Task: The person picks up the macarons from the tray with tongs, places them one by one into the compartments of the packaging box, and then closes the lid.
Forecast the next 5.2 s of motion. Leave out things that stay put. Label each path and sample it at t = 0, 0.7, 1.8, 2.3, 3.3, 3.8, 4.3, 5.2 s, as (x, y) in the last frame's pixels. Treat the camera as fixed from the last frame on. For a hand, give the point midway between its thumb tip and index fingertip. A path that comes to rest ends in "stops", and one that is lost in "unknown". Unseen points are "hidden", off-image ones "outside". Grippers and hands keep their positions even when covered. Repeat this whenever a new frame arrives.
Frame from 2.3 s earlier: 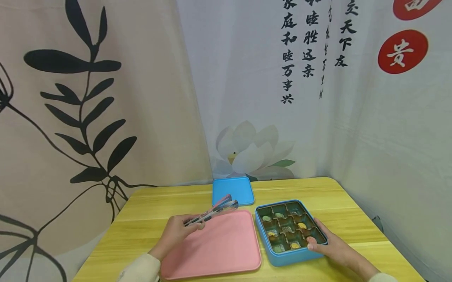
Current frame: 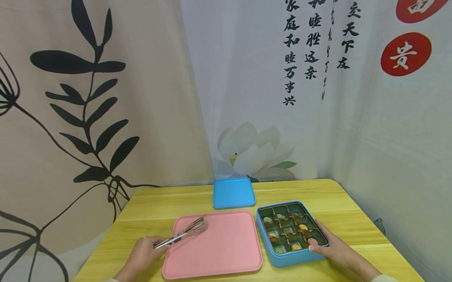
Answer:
metal tongs: (181, 234) (185, 231) (231, 210) (256, 205) (275, 205) (262, 201) (245, 203) (200, 215)
green macaron: (200, 225) (204, 220) (247, 204) (272, 198) (296, 215) stops
left hand: (165, 246) (170, 242) (216, 220) (239, 215) (257, 215) (245, 210) (228, 213) (186, 224)

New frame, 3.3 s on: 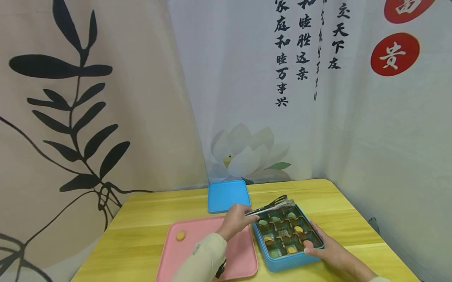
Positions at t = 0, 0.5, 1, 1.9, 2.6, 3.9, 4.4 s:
metal tongs: (270, 208) (256, 204) (239, 206) (194, 220) (172, 232) (156, 247) (156, 246)
left hand: (252, 218) (240, 214) (222, 217) (179, 230) (156, 246) (140, 261) (139, 261)

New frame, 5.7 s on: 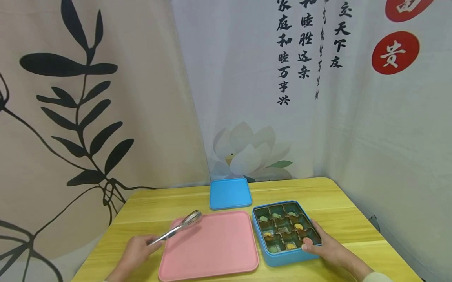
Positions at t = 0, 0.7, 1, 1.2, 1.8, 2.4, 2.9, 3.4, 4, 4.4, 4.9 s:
metal tongs: (175, 230) (213, 216) (232, 212) (242, 212) (260, 218) (264, 221) (263, 219) (261, 216) (253, 210) (246, 207) (235, 205)
yellow macaron: (194, 217) (232, 207) (250, 204) (260, 205) (280, 212) (283, 230) stops
left hand: (160, 242) (197, 227) (216, 222) (225, 221) (243, 228) (245, 231) (244, 228) (242, 227) (237, 220) (230, 218) (220, 214)

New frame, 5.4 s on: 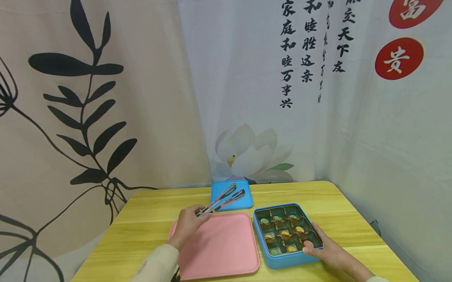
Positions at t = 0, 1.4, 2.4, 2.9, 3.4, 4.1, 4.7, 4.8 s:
metal tongs: (220, 202) (169, 204) (160, 209) (160, 214) (159, 216) (160, 217) (156, 224) (156, 224)
left hand: (206, 212) (153, 215) (145, 219) (144, 225) (144, 227) (145, 229) (145, 225) (145, 224)

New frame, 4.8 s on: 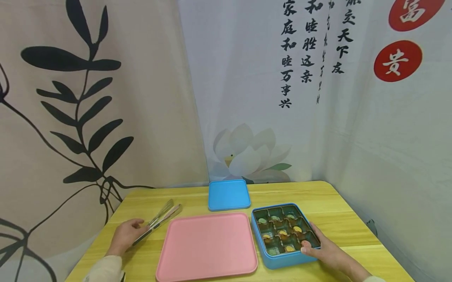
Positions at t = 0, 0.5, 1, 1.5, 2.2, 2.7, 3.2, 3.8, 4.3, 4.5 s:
left hand: (142, 224) (148, 215) (164, 204) (183, 200) (200, 199) (205, 201) (208, 202) (209, 205) (209, 209) (209, 209)

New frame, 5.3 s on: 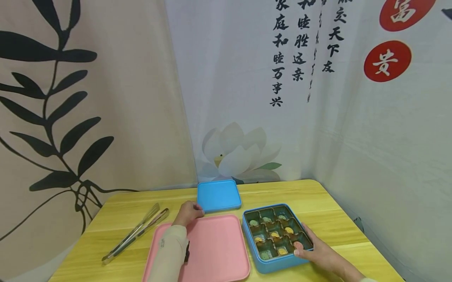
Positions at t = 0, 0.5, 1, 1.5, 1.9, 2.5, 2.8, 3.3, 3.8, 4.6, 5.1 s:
blue box lid: (219, 196) (219, 194) (219, 189) (219, 187) (221, 186) (224, 186) (225, 186) (228, 185) (231, 186) stops
left hand: (199, 212) (198, 209) (198, 206) (197, 204) (198, 203) (199, 203) (201, 202) (204, 202) (206, 203) (208, 197) (207, 197)
right hand: (294, 235) (295, 235) (295, 235) (296, 234) (294, 224) (272, 203) (258, 194) (246, 190) stops

